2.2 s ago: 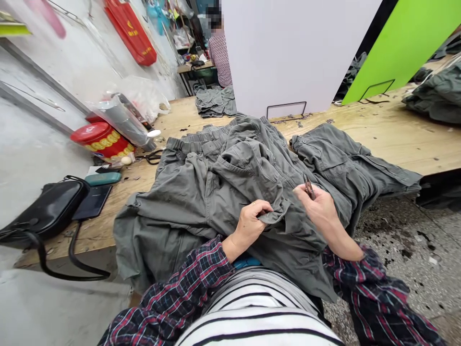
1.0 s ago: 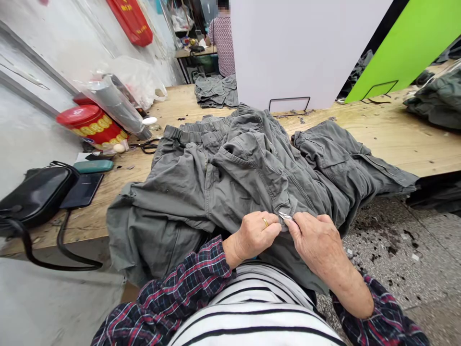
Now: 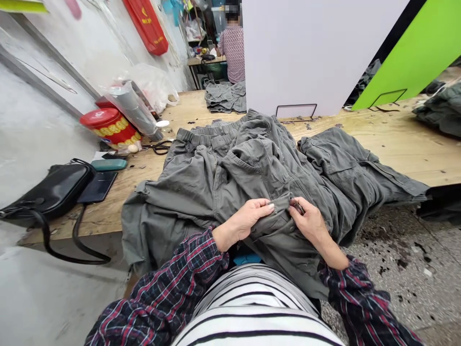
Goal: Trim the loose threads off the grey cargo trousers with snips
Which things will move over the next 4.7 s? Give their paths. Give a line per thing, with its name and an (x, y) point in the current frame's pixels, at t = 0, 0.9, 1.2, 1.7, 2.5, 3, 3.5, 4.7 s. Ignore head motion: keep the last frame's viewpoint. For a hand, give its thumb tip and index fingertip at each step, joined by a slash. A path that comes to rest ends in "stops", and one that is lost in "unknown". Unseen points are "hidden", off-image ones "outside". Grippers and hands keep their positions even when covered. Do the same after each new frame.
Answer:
small metal thread snips: (297, 207) (316, 202) (284, 211) (282, 203) (280, 234) (301, 219) (321, 230) (310, 215)
left hand: (278, 208)/(276, 211) (273, 196)/(273, 199) (273, 196)/(273, 198) (275, 194)/(274, 201) (267, 200)/(268, 206) (268, 216)/(265, 224) (289, 225)/(298, 222) (283, 207)/(280, 207)
right hand: (288, 210)/(289, 208) (305, 201)/(301, 209) (283, 215)/(287, 217) (281, 208)/(288, 214) (279, 237)/(283, 234) (290, 219)/(294, 217) (308, 223)/(299, 227) (302, 219)/(305, 211)

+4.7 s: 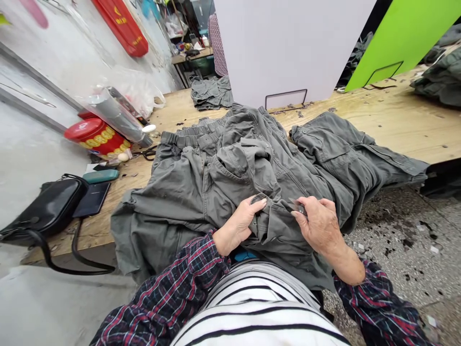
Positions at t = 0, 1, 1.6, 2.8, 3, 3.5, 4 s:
small metal thread snips: (300, 206) (284, 211) (291, 214) (291, 209) (292, 213) (309, 207) (342, 200)
left hand: (270, 201)/(269, 201) (269, 201)/(271, 199) (266, 234)/(271, 234) (273, 213)/(269, 221) (276, 218)/(274, 218) (272, 230)/(270, 225) (272, 228)/(272, 222)
right hand: (293, 211)/(295, 202) (288, 212)/(288, 207) (290, 218)/(285, 221) (292, 213)/(292, 222) (284, 217)/(286, 210) (292, 210)/(296, 201) (320, 194)/(320, 195)

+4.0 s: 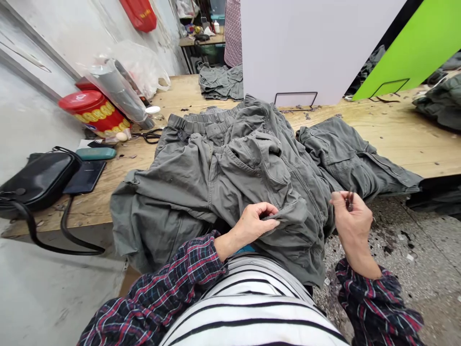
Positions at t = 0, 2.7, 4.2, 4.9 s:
grey cargo trousers: (251, 176) (255, 169) (261, 167) (253, 171)
small metal thread snips: (349, 201) (277, 152) (292, 186) (299, 192)
left hand: (279, 221)/(278, 216) (271, 166)/(274, 165) (277, 183)/(271, 162) (275, 176)/(269, 164)
right hand: (329, 193)/(327, 195) (275, 150)/(276, 153) (290, 185)/(284, 179) (288, 187)/(293, 181)

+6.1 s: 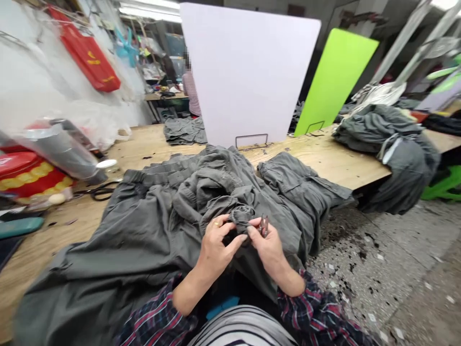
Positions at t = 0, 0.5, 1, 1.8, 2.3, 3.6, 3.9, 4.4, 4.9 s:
small metal thread snips: (264, 228) (259, 237) (266, 225) (256, 218) (256, 221) (259, 247) (243, 273) (240, 269) (242, 270)
left hand: (242, 234)/(239, 226) (234, 234)/(238, 232) (236, 244)/(234, 249) (226, 225)/(227, 230) (230, 228)/(229, 231) (226, 257)/(230, 257) stops
right hand: (250, 226)/(251, 226) (246, 234)/(245, 236) (251, 225)/(252, 225) (243, 217)/(243, 217) (244, 223)/(248, 233) (247, 248)/(247, 245) (241, 259)/(234, 279) (233, 258)/(232, 276) (233, 260)/(234, 279)

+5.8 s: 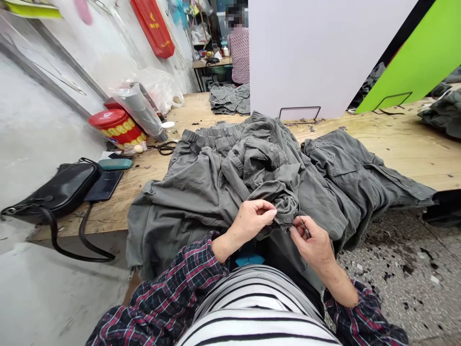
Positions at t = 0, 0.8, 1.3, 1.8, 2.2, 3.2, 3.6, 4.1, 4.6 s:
small metal thread snips: (305, 232) (302, 236) (296, 241) (290, 239) (288, 238) (304, 227) (310, 224) (303, 217) (310, 214)
left hand: (280, 212)/(277, 212) (284, 223)/(280, 229) (279, 222)/(280, 228) (280, 226)/(281, 231) (282, 233)/(278, 240) (282, 219)/(284, 225) (282, 216)/(282, 221) (272, 206)/(268, 210) (285, 228)/(274, 220)
right hand: (291, 228)/(292, 225) (291, 234)/(293, 230) (295, 232)/(287, 244) (288, 231)/(286, 249) (286, 230)/(285, 248) (285, 223)/(295, 220) (295, 221)/(296, 224) (287, 215)/(287, 216) (291, 211)/(294, 218)

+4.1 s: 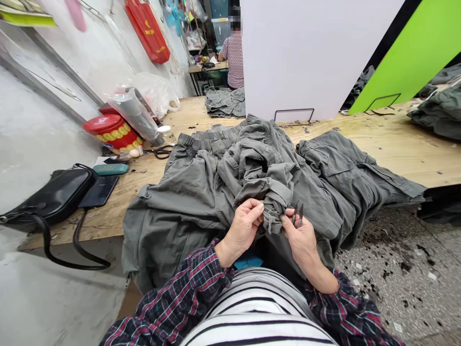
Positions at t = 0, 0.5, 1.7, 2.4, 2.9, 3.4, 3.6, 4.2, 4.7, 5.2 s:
small metal thread snips: (298, 215) (303, 212) (302, 205) (292, 244) (289, 243) (305, 219) (296, 214) (307, 218) (308, 208) (314, 205)
left hand: (267, 206)/(263, 209) (280, 227)/(269, 219) (265, 213)/(268, 218) (271, 224)/(274, 226) (268, 225)/(271, 227) unknown
right hand: (282, 214)/(282, 215) (285, 210)/(289, 217) (284, 204)/(284, 202) (292, 225)/(280, 242) (282, 227)/(281, 246) (281, 223)/(291, 212) (283, 213)/(286, 210) (285, 217)/(294, 210) (290, 211)/(289, 206) (295, 206)/(297, 208)

